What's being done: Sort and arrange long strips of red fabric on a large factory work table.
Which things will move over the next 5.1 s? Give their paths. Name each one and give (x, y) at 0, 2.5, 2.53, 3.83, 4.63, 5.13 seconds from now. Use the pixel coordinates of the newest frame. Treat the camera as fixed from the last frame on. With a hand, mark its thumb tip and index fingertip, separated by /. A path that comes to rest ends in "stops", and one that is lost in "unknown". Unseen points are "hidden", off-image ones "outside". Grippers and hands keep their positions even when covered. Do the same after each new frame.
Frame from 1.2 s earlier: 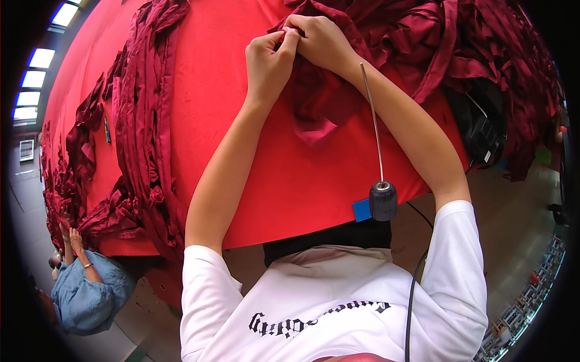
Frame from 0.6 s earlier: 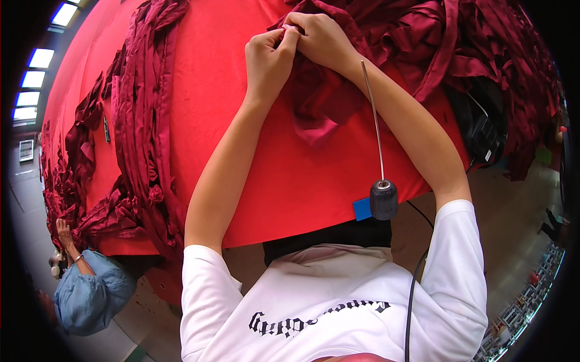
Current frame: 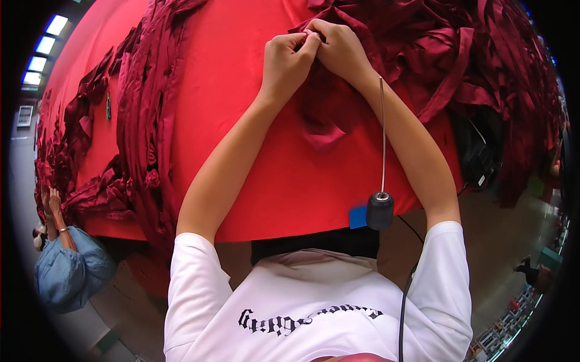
dark red fabric strip: (322, 104) (334, 88) (329, 86) (297, 94) (296, 106) (322, 84)
left hand: (312, 34)/(309, 51) (307, 20)/(304, 35) (311, 19)/(306, 35) outside/(307, 25) (304, 25)/(306, 44) (254, 25)/(269, 18)
right hand: (307, 34)/(307, 35) (310, 26)/(302, 29) (313, 25)/(304, 27) outside/(311, 7) (308, 23)/(305, 38) (300, 13)/(313, 41)

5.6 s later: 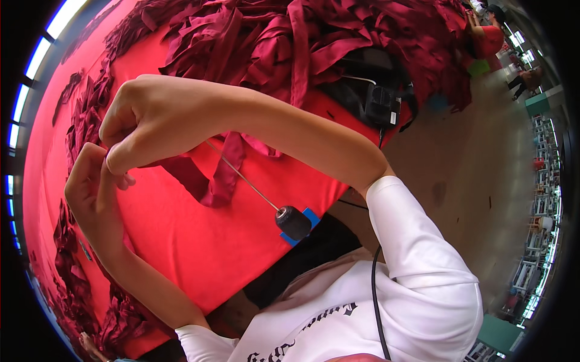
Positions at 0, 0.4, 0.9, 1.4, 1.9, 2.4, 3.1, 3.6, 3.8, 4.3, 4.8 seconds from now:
dark red fabric strip: (190, 174) (184, 176) (168, 185) (159, 180) (155, 199) (143, 215) (143, 200) (149, 201) (146, 189) (203, 146) (205, 150)
left hand: (116, 158)/(113, 168) (101, 147)/(101, 158) (126, 163)/(121, 165) (118, 146)/(119, 122) (111, 172)/(114, 151) (119, 207)/(120, 174) (117, 188)/(121, 187) (124, 147)/(130, 150) (101, 124)/(113, 123) (169, 124)/(170, 129) (175, 125)/(172, 130)
right hand: (124, 170)/(145, 168) (104, 165)/(149, 179) (108, 152)/(138, 170) (119, 135)/(122, 146) (122, 161)/(129, 168) (156, 206)/(159, 211) (144, 189)/(154, 189) (172, 202)/(177, 200) (162, 182)/(164, 183) (177, 98)/(181, 104) (176, 114)/(182, 111)

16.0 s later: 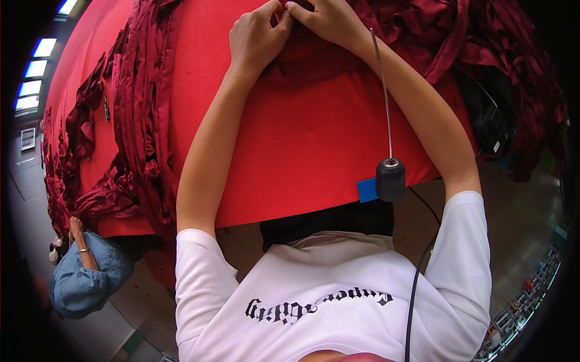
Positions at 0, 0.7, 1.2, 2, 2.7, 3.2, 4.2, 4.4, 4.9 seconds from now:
dark red fabric strip: (308, 59) (307, 59) (308, 59) (307, 57) (306, 58) (304, 57) (307, 57) (303, 59) (295, 56)
right hand: (291, 2)/(299, 3) (290, 1)/(297, 2) (291, 2)/(300, 3) (291, 3)/(298, 2) (290, 2)/(298, 3) (291, 2)/(299, 2) (294, 1)/(302, 2) (289, 4)/(298, 6) (280, 4)/(285, 1)

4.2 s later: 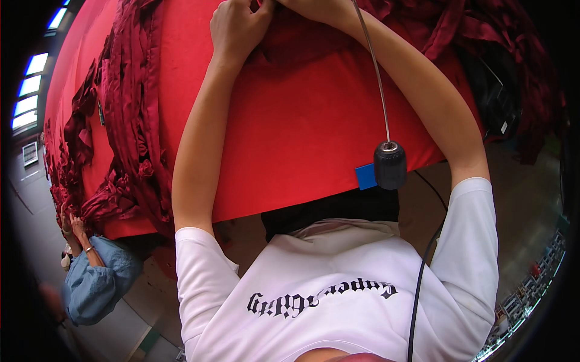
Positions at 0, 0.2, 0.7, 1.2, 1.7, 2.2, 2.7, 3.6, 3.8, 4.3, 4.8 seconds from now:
dark red fabric strip: (293, 40) (289, 42) (281, 41) (308, 31) (323, 32) (279, 47) (252, 58) (292, 29) (295, 26) (299, 40) (296, 37)
left hand: outside outside/(256, 3) outside/(251, 1) outside/(268, 5) outside/(278, 0) (260, 2)/(255, 5) (236, 5)/(235, 1) (281, 4)/(269, 11) outside outside/(266, 4) outside/(263, 0)
right hand: outside outside outside outside outside (264, 1)/(276, 0) (245, 6)/(253, 4) (284, 1)/(296, 3) outside outside outside

